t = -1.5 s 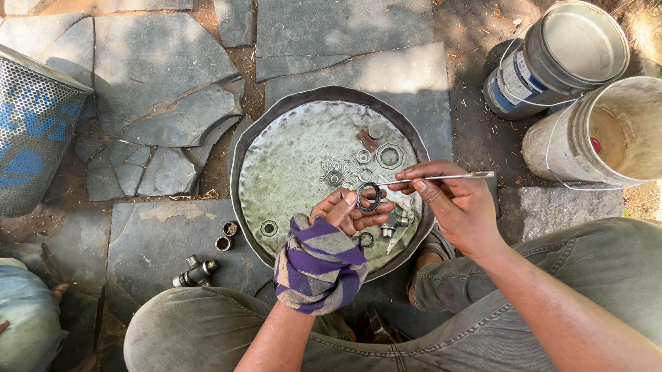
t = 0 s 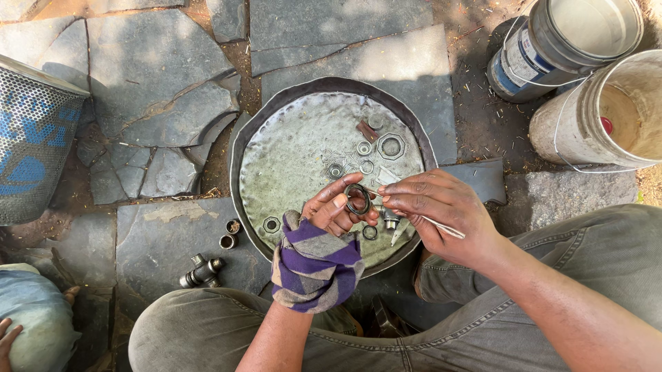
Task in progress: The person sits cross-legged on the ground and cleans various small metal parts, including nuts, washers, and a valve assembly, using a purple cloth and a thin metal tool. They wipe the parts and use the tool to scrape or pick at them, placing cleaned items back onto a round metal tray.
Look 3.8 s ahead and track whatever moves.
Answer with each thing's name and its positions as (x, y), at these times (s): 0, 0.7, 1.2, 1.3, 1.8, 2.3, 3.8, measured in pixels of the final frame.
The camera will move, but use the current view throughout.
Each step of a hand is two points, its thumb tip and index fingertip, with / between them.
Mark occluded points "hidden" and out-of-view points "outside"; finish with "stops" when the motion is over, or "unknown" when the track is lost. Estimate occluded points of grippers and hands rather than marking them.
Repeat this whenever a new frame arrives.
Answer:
dark metal ring: (357, 199) (352, 204) (348, 209) (347, 210) (353, 212) (357, 206) (361, 209)
thin metal pick tool: (416, 213) (401, 231) (400, 233) (400, 234) (407, 231) (425, 216) (420, 208)
left hand: (341, 198)/(357, 177) (331, 190)/(366, 180) (329, 190)/(364, 193) (330, 190)/(365, 196) (333, 192)/(363, 196) (340, 203)/(364, 185) (352, 213)/(363, 189)
right hand: (401, 213)/(387, 203) (398, 230)/(370, 218) (389, 234)/(366, 226) (389, 235)/(368, 226) (393, 237)/(376, 232) (403, 220)/(392, 209) (399, 213)/(388, 203)

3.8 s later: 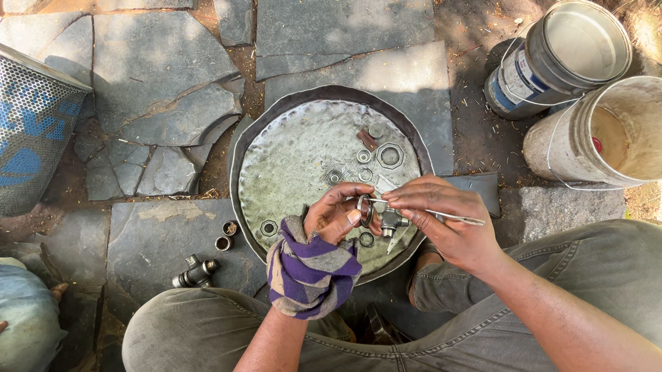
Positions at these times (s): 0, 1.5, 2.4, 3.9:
dark metal ring: (365, 210) (349, 196) (360, 195) (345, 187)
thin metal pick tool: (424, 211) (411, 228) (388, 251) (393, 221)
purple and grey striped cloth: (312, 270) (318, 254) stops
left hand: (357, 213)/(367, 190) (358, 194)/(358, 177) (370, 199)/(369, 179) (352, 185)/(354, 169)
right hand: (404, 215)/(393, 205) (399, 239)/(385, 232) (382, 249)/(362, 242) (392, 221)/(374, 221)

